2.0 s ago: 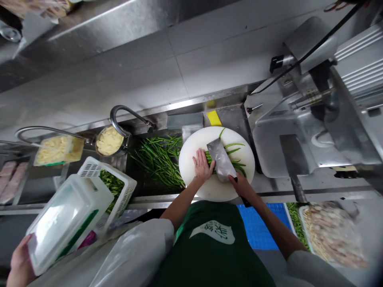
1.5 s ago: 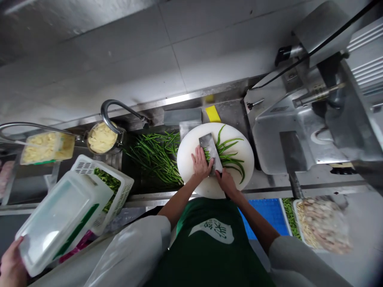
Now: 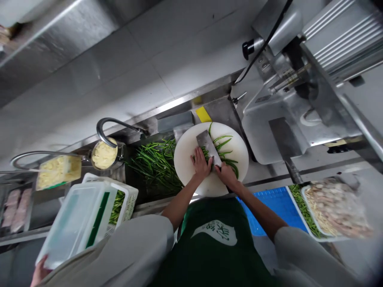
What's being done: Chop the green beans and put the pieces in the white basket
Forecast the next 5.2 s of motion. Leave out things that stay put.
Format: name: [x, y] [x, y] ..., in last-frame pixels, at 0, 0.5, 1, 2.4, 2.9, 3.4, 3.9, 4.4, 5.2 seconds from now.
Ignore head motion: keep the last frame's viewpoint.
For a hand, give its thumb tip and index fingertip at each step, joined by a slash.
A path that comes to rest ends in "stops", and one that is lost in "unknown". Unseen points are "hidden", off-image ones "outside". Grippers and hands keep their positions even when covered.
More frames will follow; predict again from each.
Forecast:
steel cleaver with black handle: [209, 149] [219, 147] [239, 148] [216, 148] [252, 145] [251, 150] [231, 150] [223, 149] [220, 151]
bunch of green beans: [217, 154] [211, 155] [215, 158] [212, 154] [209, 158] [212, 158] [205, 159] [204, 160] [202, 161]
left hand: [211, 157]/[200, 147] [204, 157]/[202, 150] [206, 146]/[208, 141] [214, 156]/[209, 146] [224, 168]/[221, 162] [215, 147]/[218, 144] [224, 153]/[215, 141] [223, 153]/[214, 141] [222, 157]/[214, 144]
right hand: [217, 165]/[222, 167] [227, 162]/[229, 164] [244, 167]/[244, 170] [219, 166]/[222, 166] [252, 164]/[253, 167] [251, 167]/[251, 171] [239, 165]/[242, 168] [230, 166]/[235, 167] [225, 168]/[230, 169]

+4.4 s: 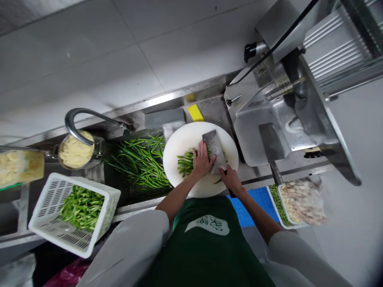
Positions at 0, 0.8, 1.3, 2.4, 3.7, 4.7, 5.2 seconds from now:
steel cleaver with black handle: [214, 151] [211, 153] [229, 149] [221, 148] hidden [227, 152] [220, 146]
left hand: [215, 156]/[206, 143] [213, 160]/[206, 146] [209, 166]/[203, 150] [218, 156]/[210, 143] [216, 153]/[217, 143] [221, 155]/[216, 141] [216, 157]/[214, 144]
right hand: [220, 169]/[225, 170] [215, 170]/[220, 171] [231, 166]/[233, 169] [225, 164]/[229, 167] unknown

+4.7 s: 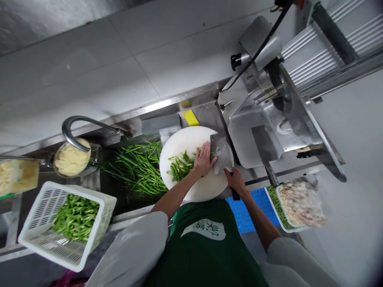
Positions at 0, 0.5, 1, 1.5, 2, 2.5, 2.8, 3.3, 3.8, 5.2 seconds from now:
steel cleaver with black handle: [221, 155] [214, 149] [238, 158] [226, 158] [217, 146] [231, 155] [228, 154] [229, 141] [231, 160] [90, 232]
bunch of green beans: [186, 165] [183, 164] [186, 164] [186, 165] [185, 164] [187, 165] [185, 165] [186, 164] [195, 164] [82, 218]
left hand: [216, 158]/[210, 144] [210, 160]/[208, 148] [213, 160]/[214, 155] [217, 172]/[215, 157] [215, 172]/[215, 158] [217, 166]/[218, 153] [219, 171]/[220, 157] [211, 177]/[211, 162] [194, 178]/[182, 161] [77, 222]/[63, 220]
right hand: [224, 168]/[225, 173] [219, 164]/[220, 168] [238, 174]/[239, 180] [229, 173]/[230, 178] [222, 162]/[224, 164] [234, 169]/[233, 174] [232, 167]/[231, 172] [232, 155]/[233, 158] [238, 174]/[240, 179] [97, 234]/[104, 234]

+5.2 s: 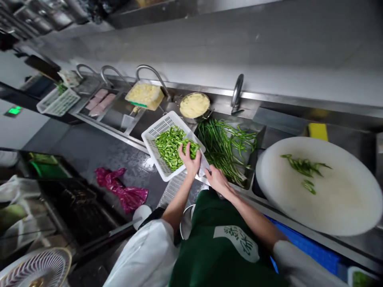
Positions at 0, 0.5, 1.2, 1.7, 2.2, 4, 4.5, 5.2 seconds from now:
steel cleaver with black handle: [202, 163] [312, 187] [360, 225] [285, 172] [221, 151] [319, 184] [354, 194] outside
bunch of green beans: [188, 149] [175, 146] stops
bunch of green beans: hidden hidden hidden hidden hidden [240, 123] [285, 144] [317, 171]
left hand: [198, 150]/[191, 142] [224, 148]/[226, 146] [324, 195]/[333, 189] [294, 169]/[291, 160] [178, 139]/[173, 136] [241, 133]/[240, 132] [280, 148]/[278, 142] [304, 169]/[302, 165]
right hand: [207, 169]/[208, 173] [306, 210]/[307, 223] [354, 243]/[348, 253] [285, 194]/[281, 197] [235, 171]/[237, 176] [317, 202]/[317, 209] [358, 218]/[354, 221] outside/[379, 235]

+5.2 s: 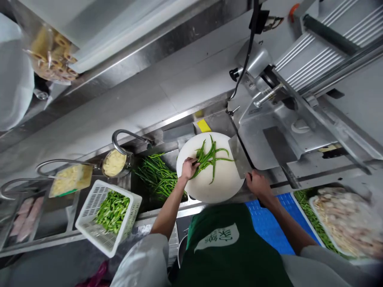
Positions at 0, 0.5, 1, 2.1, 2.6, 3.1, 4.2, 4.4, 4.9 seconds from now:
bunch of green beans: [206, 158] [204, 158] [204, 157] [208, 162] [206, 164] [206, 165] [205, 168] stops
left hand: [198, 163]/[198, 160] [192, 169]/[186, 161] [186, 163]/[185, 162] [197, 158]/[196, 157] [184, 158]/[176, 150] [196, 162]/[191, 155] [201, 157]/[198, 158] [204, 158]/[200, 159] [203, 163]/[198, 162]

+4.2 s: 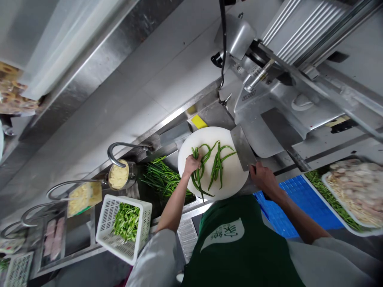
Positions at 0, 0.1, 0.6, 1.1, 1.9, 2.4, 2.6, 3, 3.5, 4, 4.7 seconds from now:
bunch of green beans: [206, 166] [207, 166] [207, 168] [209, 168] [211, 166] [208, 163] [218, 167] [183, 167] [214, 173] [155, 181] [205, 164]

